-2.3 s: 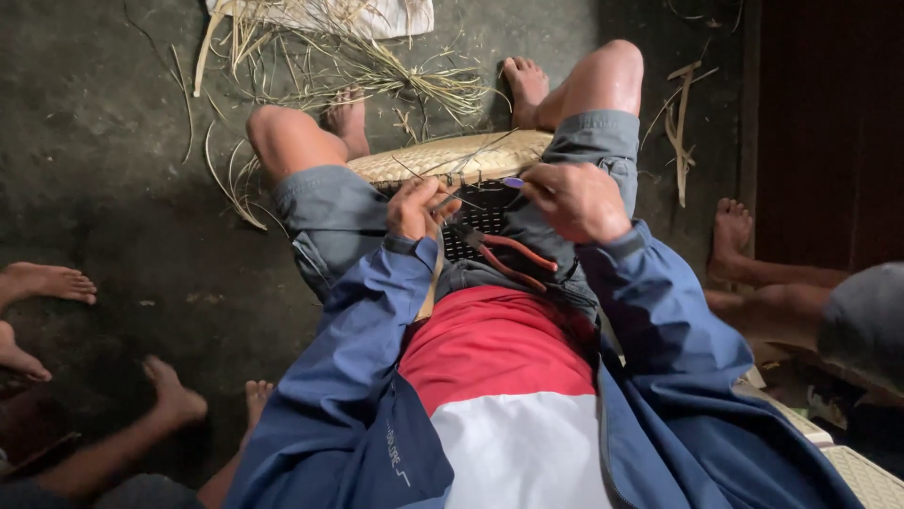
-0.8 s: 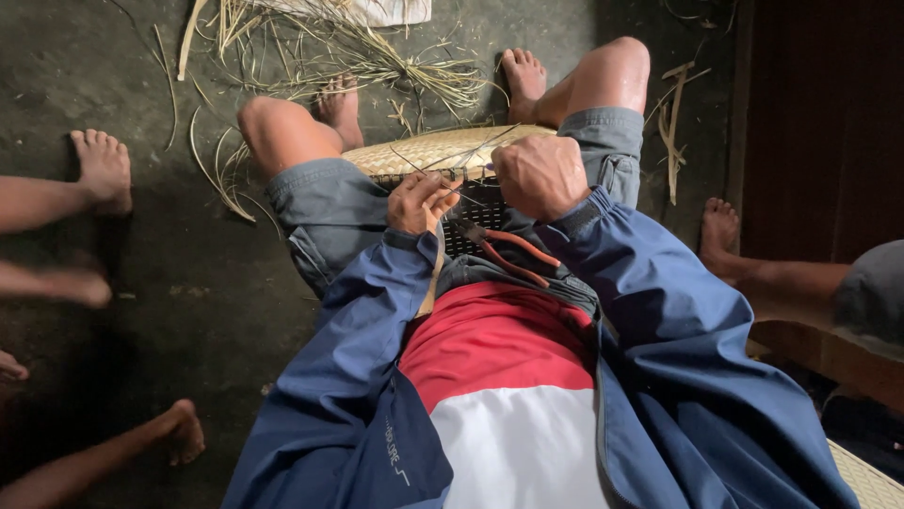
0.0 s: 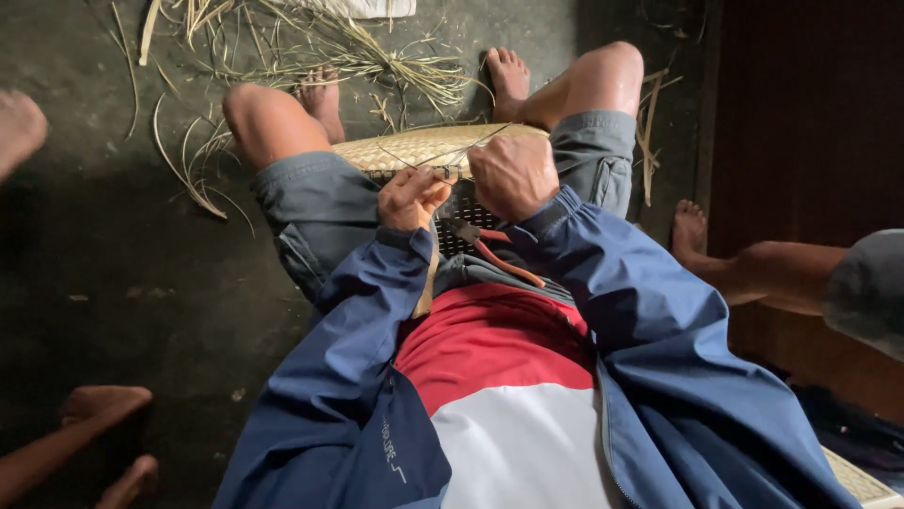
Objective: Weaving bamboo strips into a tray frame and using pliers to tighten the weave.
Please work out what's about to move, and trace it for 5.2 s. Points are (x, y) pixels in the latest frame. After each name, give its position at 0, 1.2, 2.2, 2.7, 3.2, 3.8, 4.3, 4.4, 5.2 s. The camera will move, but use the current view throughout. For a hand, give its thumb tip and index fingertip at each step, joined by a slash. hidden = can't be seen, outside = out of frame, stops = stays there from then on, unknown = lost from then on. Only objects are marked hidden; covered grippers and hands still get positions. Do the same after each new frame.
purple and white pen-like tool: hidden hidden hidden (491, 147) (494, 144) (498, 152) (538, 175) (520, 201) (519, 204)
long thin bamboo strip: (452, 161) (451, 161) (447, 162) (457, 157) (456, 152) (466, 155) (461, 162) (460, 169) (471, 187)
right hand: (495, 170)/(496, 176) (484, 174)/(492, 178) (473, 159)/(473, 153) (498, 101)/(481, 79) (493, 138)/(492, 136) (497, 149)/(501, 149) (545, 190)/(551, 194) (525, 208)/(534, 208) (480, 239)/(505, 212)

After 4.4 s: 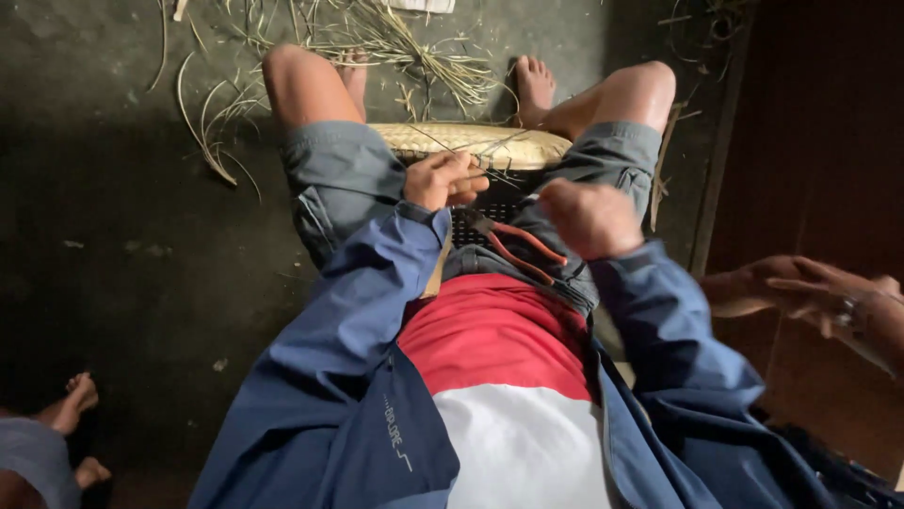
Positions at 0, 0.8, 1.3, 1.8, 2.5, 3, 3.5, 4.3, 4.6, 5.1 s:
woven bamboo tray: (466, 144) (469, 139) (470, 138) (488, 134) stops
long thin bamboo strip: (489, 156) (498, 174) (511, 166) (517, 134) (563, 69) (496, 128) (534, 122) (588, 138) (593, 129) (585, 128)
left hand: (469, 150)/(473, 157) (472, 148)/(475, 159) (484, 154)/(485, 160) (481, 114)/(491, 132) outside unknown
right hand: (549, 200)/(558, 202) (501, 226)/(528, 203) (542, 180)/(544, 174) (547, 151)/(553, 164) (743, 178)/(740, 177) (551, 145)/(531, 138) (523, 148)/(528, 149) (607, 136)/(601, 126) (604, 128)/(607, 109) (629, 114)/(612, 98)

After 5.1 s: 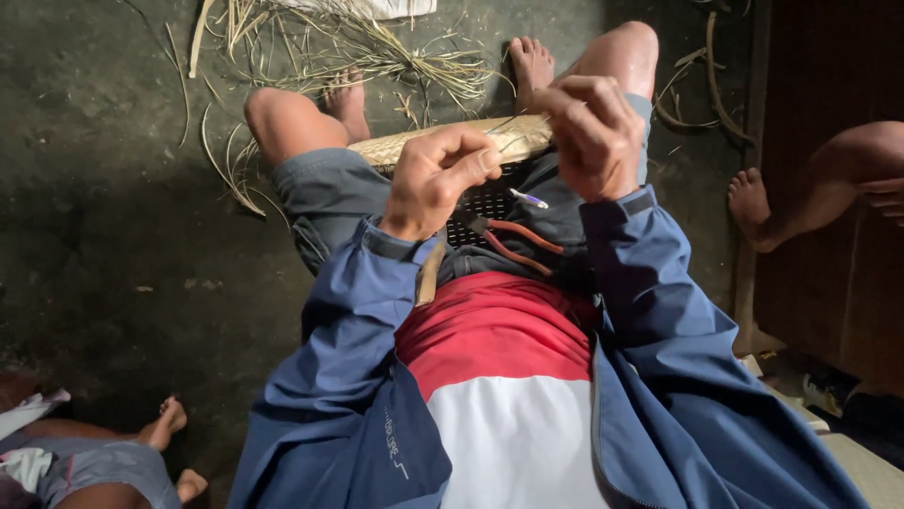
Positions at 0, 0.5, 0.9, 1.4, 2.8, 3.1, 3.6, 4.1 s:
woven bamboo tray: (446, 141) (446, 141) (446, 141) (446, 141) (446, 141) (446, 141) (431, 142) (427, 142)
long thin bamboo strip: (514, 130) (565, 123) (589, 139) (596, 143) (445, 195) (423, 203) (358, 256) (346, 250)
left hand: (495, 154)/(496, 163) (443, 198)/(449, 200) (451, 220)/(454, 218) (472, 238)/(479, 232) (309, 276)/(319, 272) (330, 321)/(335, 314) (197, 438)/(213, 423) (194, 421)/(196, 412)
right hand: (558, 107)/(540, 93) (693, 50)/(684, 28) (778, 28)/(773, 13) (711, 38)/(712, 35) unknown

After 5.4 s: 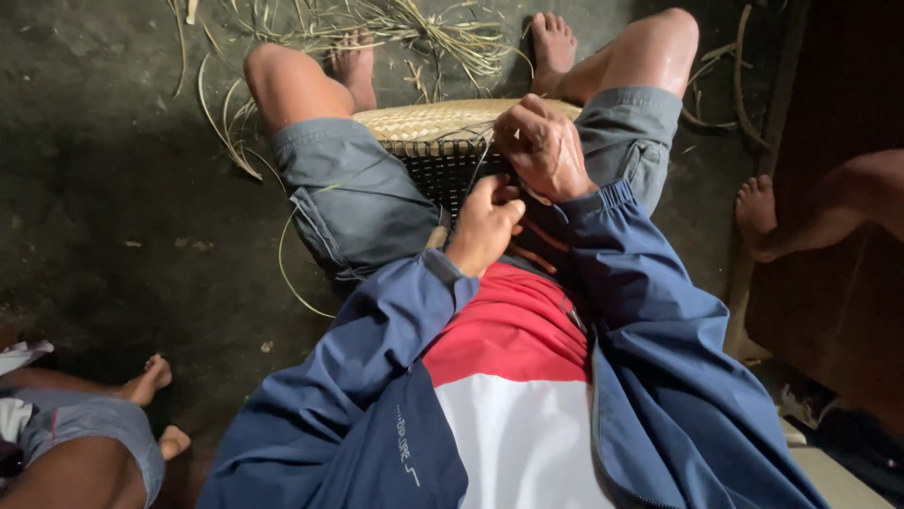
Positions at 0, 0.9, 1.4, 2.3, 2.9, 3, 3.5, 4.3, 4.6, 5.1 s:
woven bamboo tray: (460, 122) (464, 113) (473, 117) (486, 118) (475, 100) (472, 100) (474, 98) stops
long thin bamboo strip: (473, 177) (473, 131) (503, 161) (504, 176) (483, 140) (472, 144) (465, 143) (472, 149) (473, 144) (477, 141)
left hand: (518, 201)/(517, 181) (488, 143)/(479, 152) (499, 197)/(510, 196) (499, 236)/(503, 219) (465, 140)/(476, 88) (469, 134)/(475, 82) (467, 118)/(475, 69) (477, 118)/(481, 67) stops
right hand: (499, 133)/(502, 131) (523, 115)/(507, 98) (515, 150)/(510, 147) (556, 192)/(535, 184) (515, 126)/(509, 122) (516, 125)/(508, 116) (520, 129)/(512, 109) (518, 140)/(505, 111) (510, 139)/(500, 113) (511, 131)/(510, 114)

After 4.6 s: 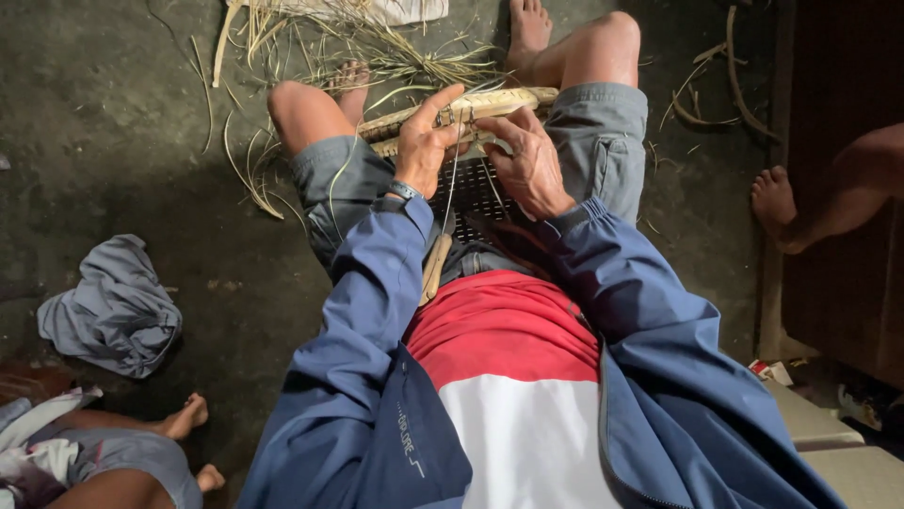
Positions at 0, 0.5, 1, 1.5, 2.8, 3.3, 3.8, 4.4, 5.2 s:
long thin bamboo strip: (458, 153) (462, 150) (465, 150) (463, 150) (464, 170) (471, 158) (484, 139) (459, 85) (469, 80)
left hand: (455, 132)/(462, 85) (461, 129)/(461, 86) (462, 131)/(462, 87) (462, 139)/(459, 88) (415, 233)/(427, 238) unknown
right hand: (490, 144)/(479, 122) (492, 138)/(490, 123) (475, 152)/(481, 147) (470, 148)/(478, 145) (481, 221)/(488, 236) (488, 274)/(493, 283) (523, 353)/(520, 358) (506, 92)/(510, 99) unknown

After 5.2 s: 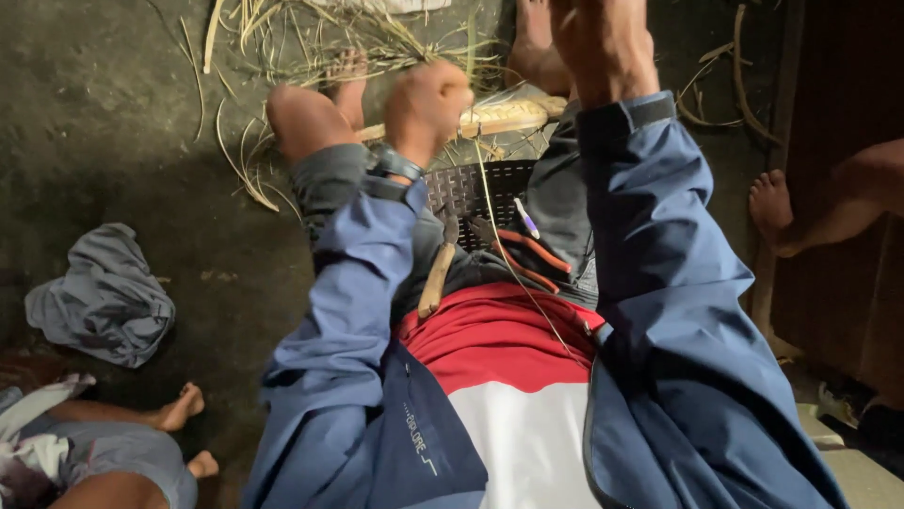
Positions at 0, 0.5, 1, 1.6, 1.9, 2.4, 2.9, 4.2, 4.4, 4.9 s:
long thin bamboo strip: (477, 102) (485, 110) (482, 104) (420, 56) (414, 82) (447, 155) (467, 168) (456, 156) (444, 137) (460, 131)
left hand: (455, 88)/(452, 106) (463, 119)/(467, 133) (445, 125)/(458, 127) (377, 100)/(394, 107) (368, 125)/(384, 123) (377, 207)/(389, 200) (433, 155)/(437, 144) (406, 136)/(409, 106) (347, 89)/(350, 80) (361, 46)/(377, 30)

